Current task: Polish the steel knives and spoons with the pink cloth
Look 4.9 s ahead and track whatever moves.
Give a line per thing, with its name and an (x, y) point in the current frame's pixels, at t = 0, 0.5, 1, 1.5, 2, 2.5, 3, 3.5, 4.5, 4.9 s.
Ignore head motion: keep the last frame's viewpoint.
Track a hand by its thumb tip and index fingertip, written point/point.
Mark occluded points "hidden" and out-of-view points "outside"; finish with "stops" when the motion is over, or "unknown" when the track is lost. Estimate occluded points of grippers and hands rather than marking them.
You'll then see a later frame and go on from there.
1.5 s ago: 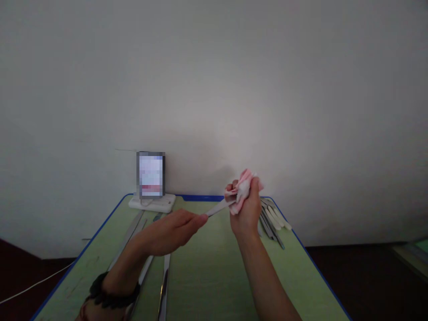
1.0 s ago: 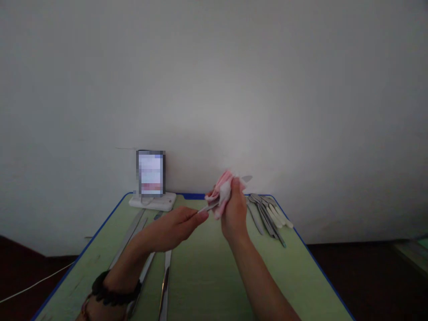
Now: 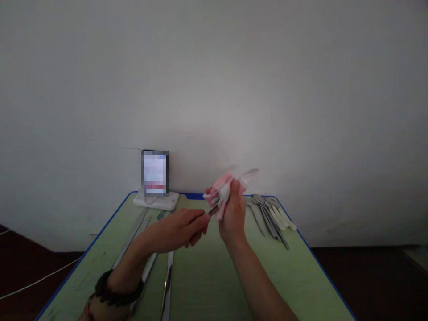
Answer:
pink and white striped cloth: (221, 191) (205, 197) (247, 185) (235, 185) (198, 218) (209, 204) stops
steel table knife: (215, 208) (221, 191) (225, 204) (205, 210) (193, 201) (202, 201) (233, 219) (242, 225) (244, 227) (246, 228)
left hand: (211, 218)/(202, 234) (208, 212)/(194, 232) (196, 227)/(178, 249) (201, 212)/(194, 227) (192, 205)/(189, 215) (207, 206)/(204, 216) (202, 212)/(204, 208) (199, 224)/(206, 206) (199, 228)/(204, 216) (199, 229)/(203, 218)
right hand: (237, 179)/(216, 188) (216, 187)/(197, 201) (262, 170)/(247, 173) (246, 173)/(230, 179) (197, 209)/(200, 201) (198, 221)/(194, 207) (234, 223)/(237, 227) (241, 224)/(244, 229) (241, 217)/(244, 222) (246, 225)/(249, 228)

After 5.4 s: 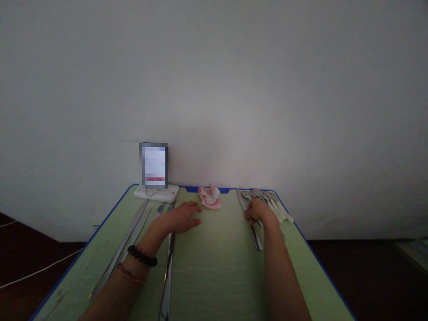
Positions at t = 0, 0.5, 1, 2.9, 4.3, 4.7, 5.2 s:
pink and white striped cloth: (210, 197) (203, 193) (210, 205) (218, 211) (216, 215) (215, 215) (210, 226)
steel table knife: (169, 262) (169, 265) (178, 251) hidden (205, 231) stops
left hand: (199, 221)/(202, 212) (185, 233)/(183, 233) (197, 262)/(195, 234) unknown
right hand: (250, 216)/(249, 217) (200, 203)/(199, 190) (213, 211)/(210, 205) (223, 207)/(219, 208) (220, 206)/(214, 209) (230, 201)/(216, 204) (215, 212)/(209, 222)

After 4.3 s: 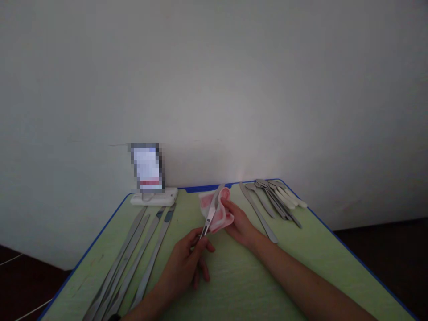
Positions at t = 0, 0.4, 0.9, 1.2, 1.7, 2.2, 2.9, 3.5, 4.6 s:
pink and white striped cloth: (217, 209) (216, 209) (212, 220) (214, 219) (220, 210) (214, 218) (216, 209) (210, 217) (210, 217)
steel table knife: (206, 227) (206, 225) (206, 226) (210, 227) (214, 220) (212, 225) (212, 217) (211, 224) (216, 224)
left hand: (210, 235)/(211, 236) (208, 234)/(202, 230) (210, 237)/(207, 238) (212, 242)/(213, 234) (209, 238)/(212, 247) (214, 244)/(212, 262) (210, 240)/(213, 242) (215, 247)/(212, 267) (215, 249)/(213, 271)
right hand: (220, 198)/(214, 203) (230, 191)/(216, 196) (215, 204)/(210, 217) (218, 200)/(211, 208) (227, 194)/(214, 197) (214, 205)/(208, 210) (221, 198)/(214, 207) (213, 206)/(209, 212) (214, 204)/(210, 212)

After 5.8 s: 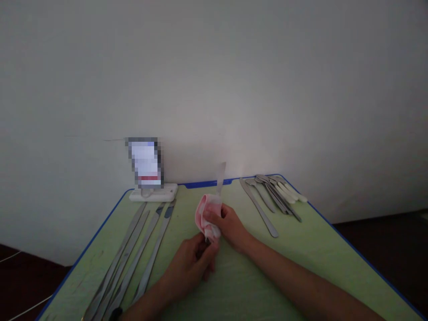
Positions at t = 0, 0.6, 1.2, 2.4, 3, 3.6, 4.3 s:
left hand: (218, 242)/(215, 254) (210, 231)/(209, 249) (214, 233)/(211, 249) (216, 238)/(207, 260) (215, 241)/(208, 261) (216, 242)/(208, 261) (217, 240)/(212, 259)

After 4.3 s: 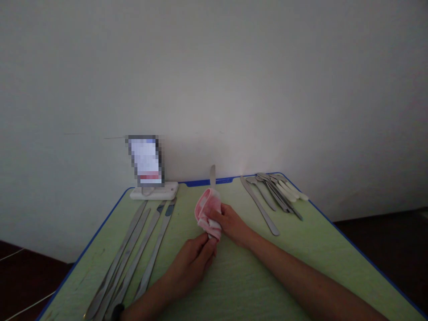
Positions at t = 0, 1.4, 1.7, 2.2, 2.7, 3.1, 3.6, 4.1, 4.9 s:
pink and white striped cloth: (208, 212) (207, 215) (207, 215) (210, 212) (210, 210) (210, 211) (213, 208) (212, 209) (222, 201)
steel table knife: (212, 216) (211, 213) (211, 214) (214, 213) (215, 213) (214, 213) (217, 217) (216, 217) (220, 225)
left hand: (218, 238)/(214, 256) (215, 244)/(210, 260) (214, 245)/(210, 261) (214, 246)/(209, 262) (212, 248)/(209, 264) (216, 244)/(212, 257) (209, 251)/(210, 258) (212, 247)/(210, 262) (218, 257)/(213, 268)
right hand: (205, 209)/(206, 217) (203, 213)/(205, 219) (203, 213)/(206, 219) (205, 209)/(208, 217) (207, 207)/(209, 215) (207, 207)/(209, 215) (211, 202)/(212, 210) (209, 203)/(211, 212) (219, 193)/(218, 203)

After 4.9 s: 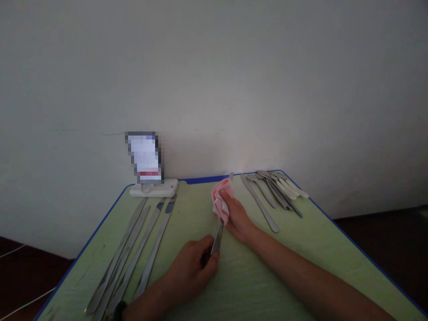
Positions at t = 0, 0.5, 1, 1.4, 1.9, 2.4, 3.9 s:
pink and white striped cloth: (222, 198) (213, 207) (211, 211) (211, 211) (211, 210) (212, 210) (210, 197)
steel table knife: (221, 222) (215, 214) (214, 211) (215, 208) (215, 209) (215, 208) (211, 208)
left hand: (218, 253)/(213, 265) (218, 240)/(214, 255) (215, 233)/(213, 252) (214, 230)/(212, 251) (216, 231)/(213, 254) (215, 232)/(212, 253) (217, 220)/(212, 245)
right hand: (219, 190)/(218, 200) (214, 196)/(214, 211) (209, 204)/(212, 220) (208, 205)/(212, 219) (209, 204)/(213, 217) (209, 204)/(212, 217) (209, 187)/(210, 203)

